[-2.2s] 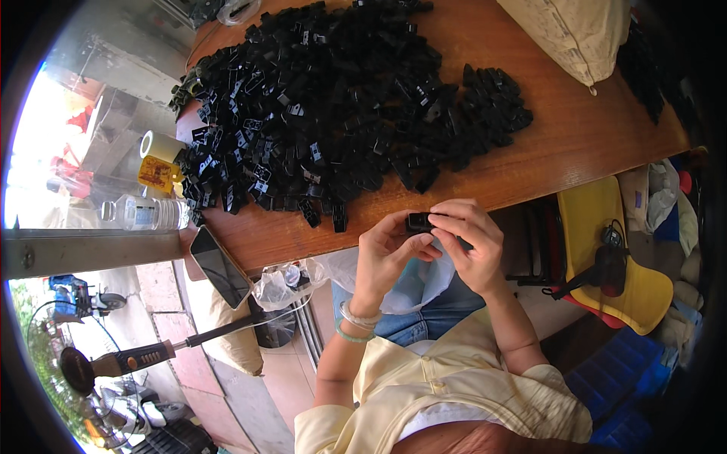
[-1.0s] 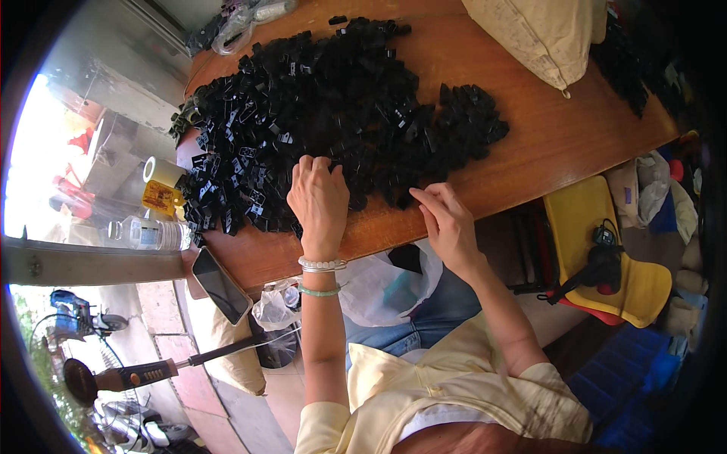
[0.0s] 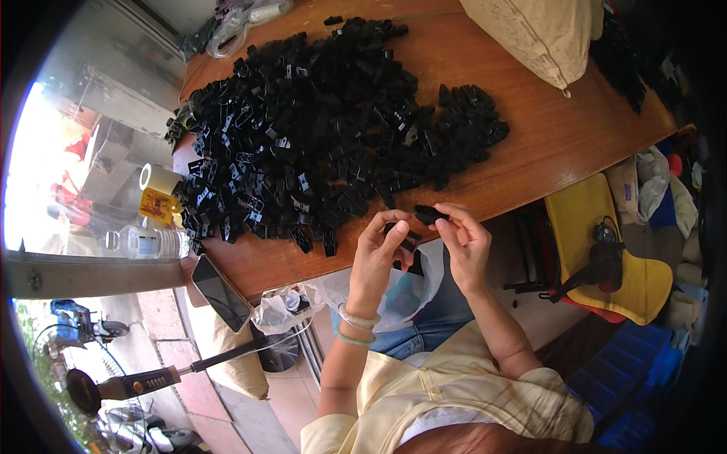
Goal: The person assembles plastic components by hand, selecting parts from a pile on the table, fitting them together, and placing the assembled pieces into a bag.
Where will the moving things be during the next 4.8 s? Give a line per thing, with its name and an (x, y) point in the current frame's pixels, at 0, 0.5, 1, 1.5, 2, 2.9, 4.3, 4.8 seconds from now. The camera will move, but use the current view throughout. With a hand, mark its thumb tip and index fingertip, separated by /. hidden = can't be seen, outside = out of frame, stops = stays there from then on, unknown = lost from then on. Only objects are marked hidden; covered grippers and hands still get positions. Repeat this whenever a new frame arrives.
black plastic insert: (429, 215) (428, 230) hidden hidden hidden hidden hidden hidden
left hand: (407, 224)/(407, 218) (421, 239)/(412, 224) (422, 245)/(412, 224) (395, 195)/(392, 183) (406, 128)/(396, 101) (280, 51)/(269, 46) (381, 130)/(368, 105) (370, 106)/(367, 101)
right hand: (434, 223)/(435, 206) (430, 237)/(428, 223) (427, 237)/(422, 216) (446, 208)/(439, 191) (443, 198)/(441, 183) (437, 202)/(446, 198) (434, 193)/(443, 190) (437, 191)/(443, 186)

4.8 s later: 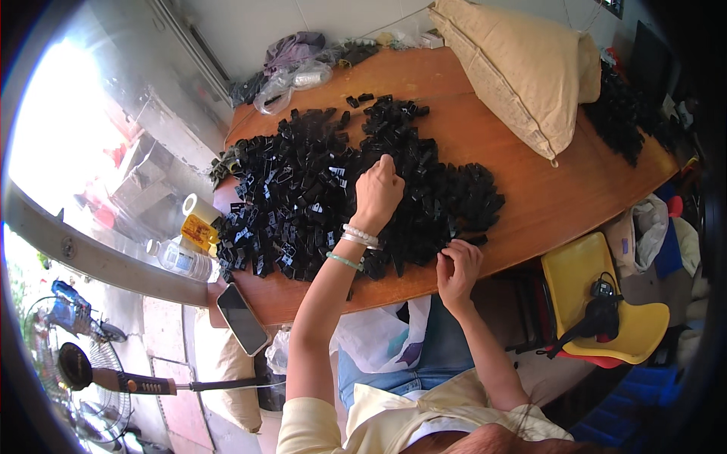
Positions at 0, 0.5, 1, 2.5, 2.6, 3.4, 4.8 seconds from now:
black plastic insert: hidden hidden hidden (442, 265) (449, 273) (468, 265) (408, 315)
left hand: (391, 179)/(388, 175) (416, 297)/(416, 291) (411, 304)/(412, 288) (370, 243)/(366, 241) (371, 235)/(368, 232) (357, 179)/(354, 179) (395, 326)/(390, 305)
right hand: (441, 253)/(445, 249) (421, 292)/(423, 283) (423, 298)/(422, 290) (442, 272)/(442, 255) (447, 277)/(446, 260) (468, 270)/(470, 260) (407, 323)/(403, 308)

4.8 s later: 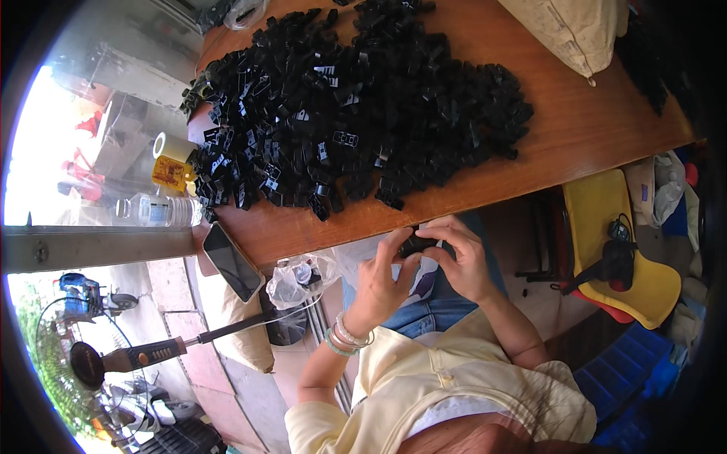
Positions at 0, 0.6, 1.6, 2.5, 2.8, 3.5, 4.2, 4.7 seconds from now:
white plastic bag: (358, 263) (398, 261) (430, 272) (430, 272) (430, 272) (430, 272) (399, 277) (422, 269)
black plastic insert: hidden hidden hidden (514, 151) (528, 146) (450, 207) hidden hidden
left hand: (410, 254)/(404, 229) (355, 309)/(359, 284) (400, 323)/(396, 310) (363, 93)/(369, 89) (388, 84)/(384, 77) (441, 227)/(438, 202) (392, 165)/(387, 157) (405, 113)/(392, 116)
right hand: (424, 251)/(420, 233) (439, 280)/(442, 279) (511, 189)/(508, 189) (515, 159)/(524, 149) (531, 157)/(536, 151) (452, 217)/(454, 197) (457, 244)/(453, 229) (488, 163)/(488, 145)

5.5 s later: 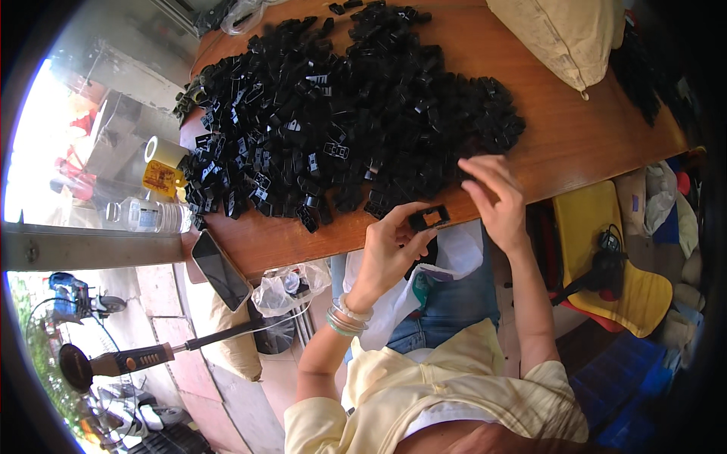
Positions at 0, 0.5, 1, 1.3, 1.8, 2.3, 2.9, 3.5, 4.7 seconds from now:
black plastic buckle frame: (428, 218) (429, 220) (432, 230) (437, 233) (443, 238) hidden hidden hidden hidden
black plastic buckle frame: hidden hidden hidden hidden hidden hidden (347, 123) (392, 183) (437, 226)
left hand: (432, 232)/(426, 208) (435, 233)/(429, 208) (437, 240)/(429, 222) (436, 246)/(428, 216) (420, 226)/(416, 209) (330, 132)/(333, 126) (350, 134)/(355, 137) (405, 191)/(394, 169) (437, 234)/(431, 207)
right hand: (465, 183)/(460, 163) (447, 224)/(439, 211) (450, 233)/(445, 220) (448, 235)/(444, 211) (448, 246)/(448, 229) (475, 196)/(483, 181) (485, 167)/(489, 156) (487, 154)/(489, 140) (449, 227)/(443, 211)

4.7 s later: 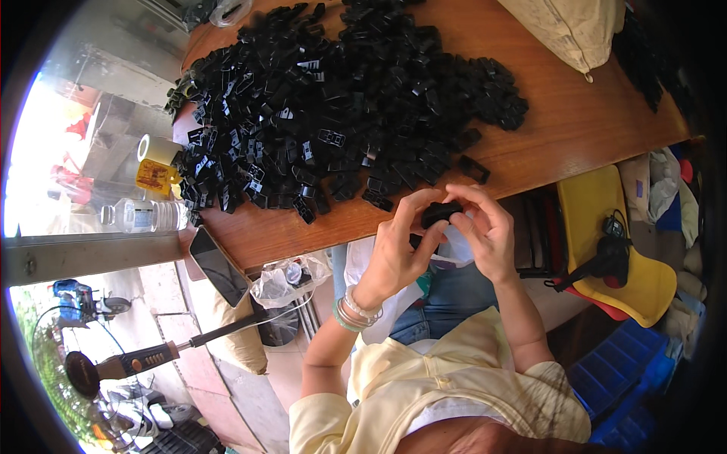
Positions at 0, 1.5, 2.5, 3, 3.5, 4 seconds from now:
black plastic insert: (474, 169) (507, 148) (450, 211) hidden hidden hidden
left hand: (441, 221)/(433, 193) (457, 217)/(444, 191) (446, 223)/(440, 197) (450, 212)/(435, 189) (337, 97)/(334, 88) (395, 193)/(409, 175)
right hand: (452, 214)/(446, 197) (498, 159)/(505, 140) (453, 221)/(446, 199) (465, 213)/(460, 193) (474, 174)/(470, 165) (495, 127)/(495, 113)

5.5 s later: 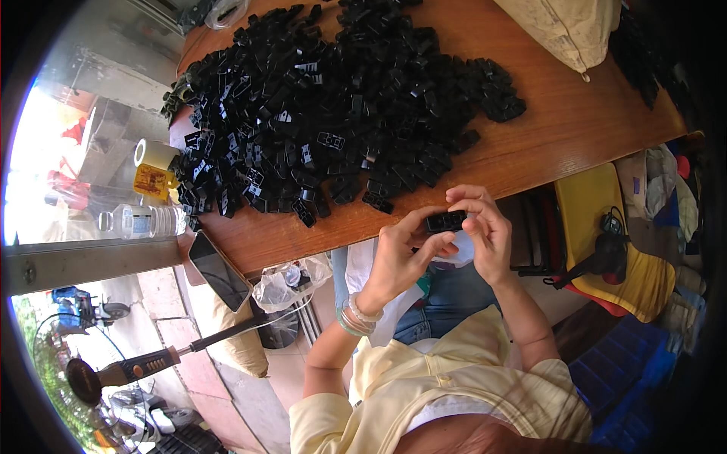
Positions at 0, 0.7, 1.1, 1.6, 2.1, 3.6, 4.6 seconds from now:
black plastic buckle frame: hidden hidden hidden (396, 206) (418, 213) hidden hidden
left hand: (447, 235)/(442, 209) (332, 129)/(336, 123) (347, 129)/(342, 127) (413, 220)/(404, 194) (423, 223)/(413, 202) (330, 120)/(332, 107) (446, 202)/(437, 171)
right hand: (460, 222)/(450, 209) (458, 209)/(456, 204) (467, 155)/(462, 144) (473, 170)/(456, 152) (462, 191)/(458, 172) (450, 177)/(438, 161) (457, 203)/(461, 189)

